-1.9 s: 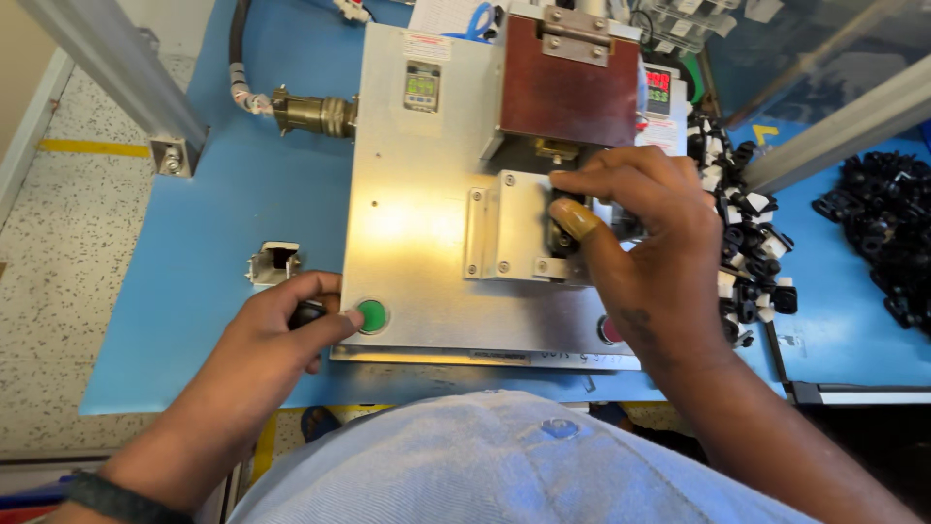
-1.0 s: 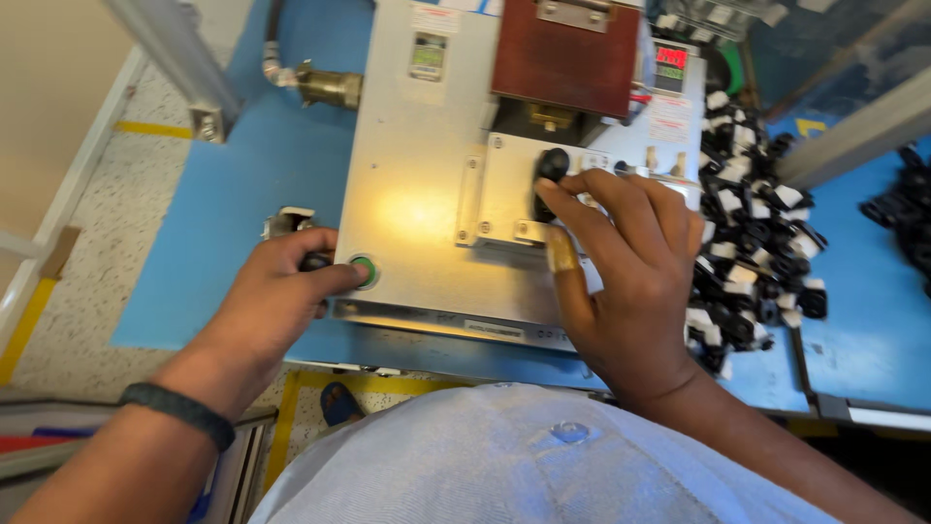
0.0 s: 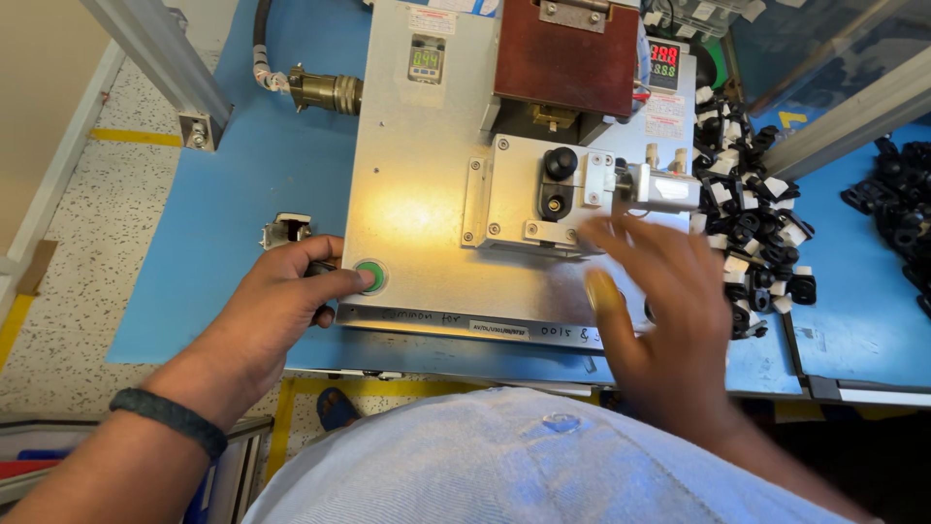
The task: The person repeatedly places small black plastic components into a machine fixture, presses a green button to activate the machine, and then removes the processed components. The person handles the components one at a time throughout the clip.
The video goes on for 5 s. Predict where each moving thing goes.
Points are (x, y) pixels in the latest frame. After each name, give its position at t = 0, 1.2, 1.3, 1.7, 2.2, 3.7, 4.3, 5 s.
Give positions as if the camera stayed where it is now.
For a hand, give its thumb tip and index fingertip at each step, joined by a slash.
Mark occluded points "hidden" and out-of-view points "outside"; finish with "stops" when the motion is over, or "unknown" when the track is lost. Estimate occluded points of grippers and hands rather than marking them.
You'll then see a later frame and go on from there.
black plastic component with white connector: (556, 183) (559, 180) (563, 181) (561, 186) hidden hidden hidden (666, 149)
right hand: (596, 282)/(595, 237) (530, 208)/(536, 139) (540, 217)/(548, 148) (558, 182)/(570, 132) (784, 91)/(779, 75) outside outside (681, 145)/(640, 89)

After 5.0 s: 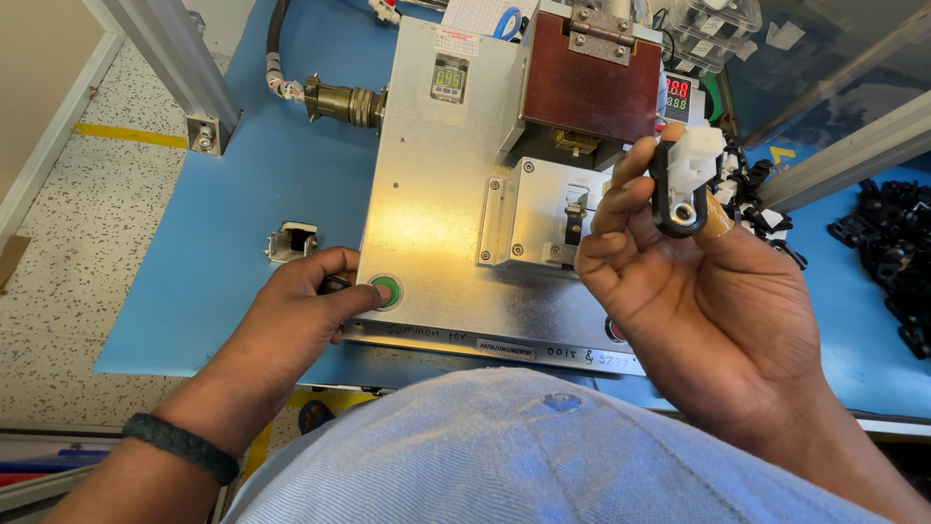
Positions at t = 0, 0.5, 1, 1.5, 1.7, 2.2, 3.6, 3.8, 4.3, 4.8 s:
black plastic component with white connector: (684, 182) (718, 187) (646, 225) (619, 304) (609, 333) (610, 340) (616, 310) (623, 291) (730, 176) (606, 196)
right hand: (708, 180)/(668, 127) (737, 189)/(690, 149) (670, 219)/(657, 193) (616, 291)/(599, 229) (596, 322)/(584, 223) (598, 327)/(584, 224) (609, 290)/(591, 215) (630, 273)/(593, 224) (732, 208)/(688, 143) (615, 190)/(608, 164)

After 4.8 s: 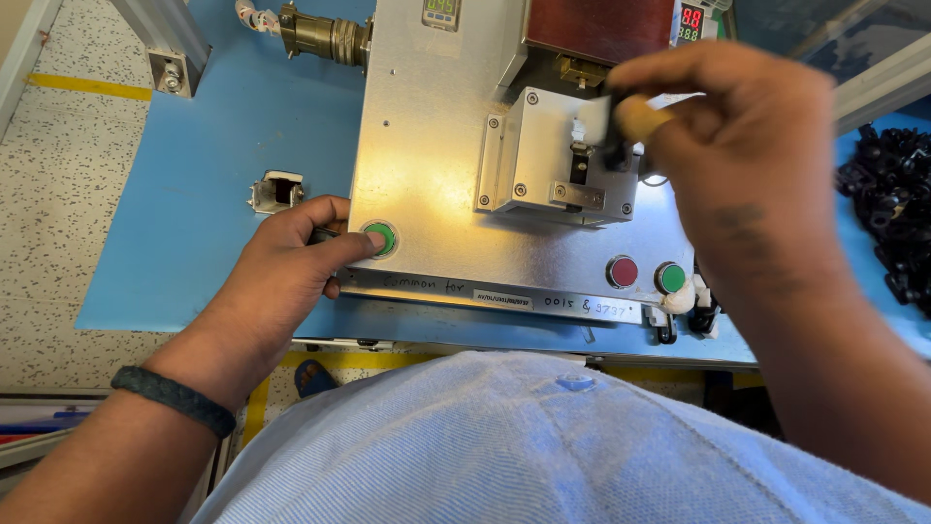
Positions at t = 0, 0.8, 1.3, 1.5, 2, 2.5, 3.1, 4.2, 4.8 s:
black plastic component with white connector: (611, 131) (579, 152) (577, 153) (578, 153) (569, 160) (569, 160) (576, 144) (581, 153) (581, 153)
left hand: (382, 239)/(383, 241) (381, 238)/(380, 235) (385, 237)/(383, 237) (384, 242)/(384, 239) (387, 244)/(385, 240) (392, 246)/(384, 246) (393, 265)/(384, 232) (386, 240)/(381, 239) (380, 245)/(372, 248)
right hand: (626, 115)/(619, 86) (578, 136)/(578, 104) (579, 133)/(576, 103) (597, 139)/(596, 102) (667, 275)/(665, 270) (679, 255)/(690, 233) (566, 145)/(571, 123) (695, 221)/(723, 205) (660, 276)/(658, 276)

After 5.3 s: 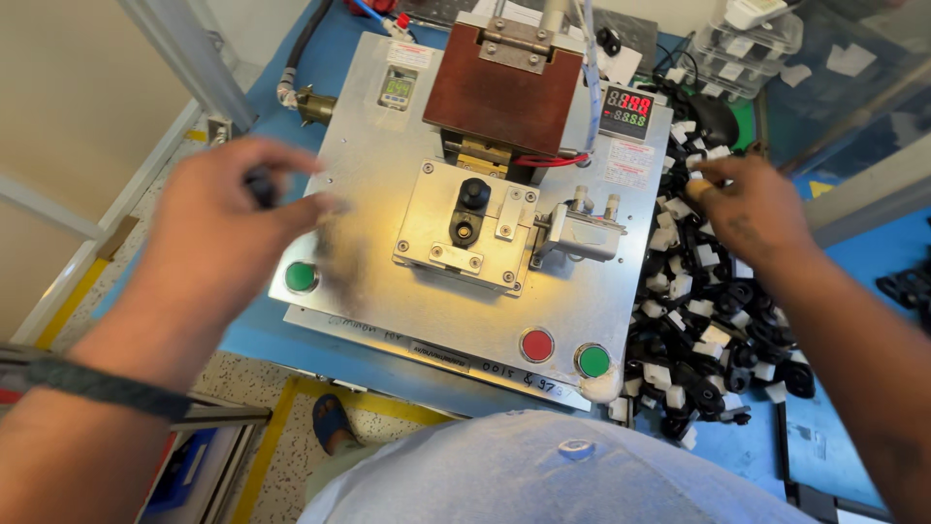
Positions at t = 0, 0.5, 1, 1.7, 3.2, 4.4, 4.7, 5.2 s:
black plastic component: (262, 186) (223, 181) (186, 177) (240, 250) (198, 243) (242, 251) (243, 254) (287, 213)
black plastic component with white connector: (468, 213) (456, 200) (239, 188) (265, 248) (234, 236) (268, 252) (270, 254) (322, 204)
black plastic component with white connector: hidden (676, 206) (496, 219) (486, 211) (477, 211) (468, 213) stops
left hand: (336, 216)/(321, 183) (477, 205)/(460, 168) (251, 166)/(248, 162) (299, 274)/(296, 261) (251, 240)/(263, 239) (306, 280)/(295, 273) (308, 281)/(298, 273) (364, 222)/(349, 225)
right hand: (688, 196)/(692, 179) (682, 199)/(684, 178) (443, 200)/(457, 181) (572, 323)/(615, 288) (450, 192)/(441, 177) (592, 358)/(597, 350) (591, 354)/(600, 351) (680, 263)/(709, 245)

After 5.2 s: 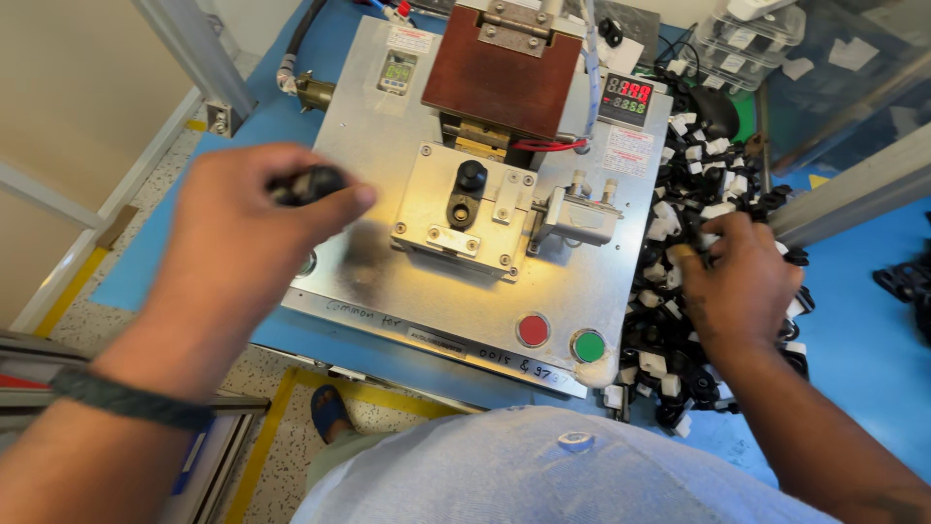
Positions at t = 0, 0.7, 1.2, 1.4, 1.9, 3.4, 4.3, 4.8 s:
black plastic component with white connector: (465, 195) (374, 75) (264, 238) (261, 240) (266, 240) hidden hidden hidden
black plastic component with white connector: hidden (546, 200) (538, 212) (521, 207) (500, 205) (488, 201) (471, 202) (471, 202)
left hand: (362, 202)/(348, 205) (395, 95)/(362, 73) (290, 255)/(282, 238) (294, 260)/(284, 250) (301, 268)/(291, 252) outside (302, 264)/(301, 255) (305, 265)/(306, 256)
right hand: (683, 251)/(712, 233) (485, 182)/(489, 140) (459, 196)/(460, 157) (480, 211)/(493, 153) (599, 350)/(608, 343) (488, 209)/(465, 205) (593, 372)/(601, 362) (589, 345)/(595, 345)

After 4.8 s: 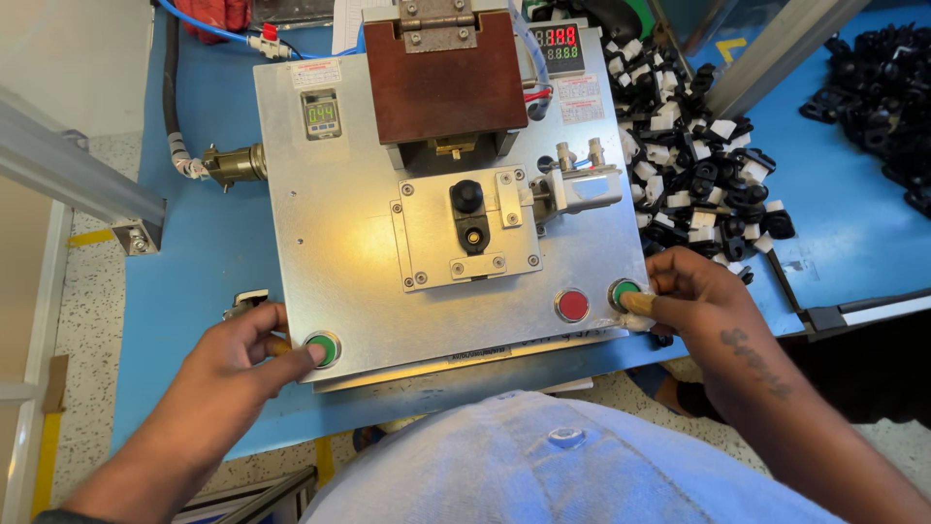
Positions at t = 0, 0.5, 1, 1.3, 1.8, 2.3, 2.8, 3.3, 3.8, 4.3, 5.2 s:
black plastic component with white connector: (468, 217) (468, 217) (468, 217) (468, 217) (468, 217) (482, 214) (203, 259) (275, 358) (265, 361) (272, 357) (307, 348)
black plastic component with white connector: hidden hidden hidden hidden hidden (750, 145) (468, 229) (463, 222) (467, 220) stops
left hand: (327, 345)/(318, 335) (335, 352)/(320, 337) (326, 351)/(328, 321) (324, 352)/(316, 333) (319, 298)/(272, 274) (502, 213)/(465, 177) (182, 236)/(168, 234) (317, 351)/(321, 355) (326, 352)/(321, 344) (333, 350)/(322, 342) (345, 366)/(321, 324)
right hand: (622, 297)/(624, 293) (633, 292)/(633, 276) (628, 286)/(626, 276) (633, 294)/(634, 292) (776, 166)/(786, 184) (778, 132)/(765, 127) (457, 228)/(451, 194) (457, 218)/(451, 174) (617, 301)/(616, 289) (628, 256)/(643, 203) (468, 221)/(458, 212)

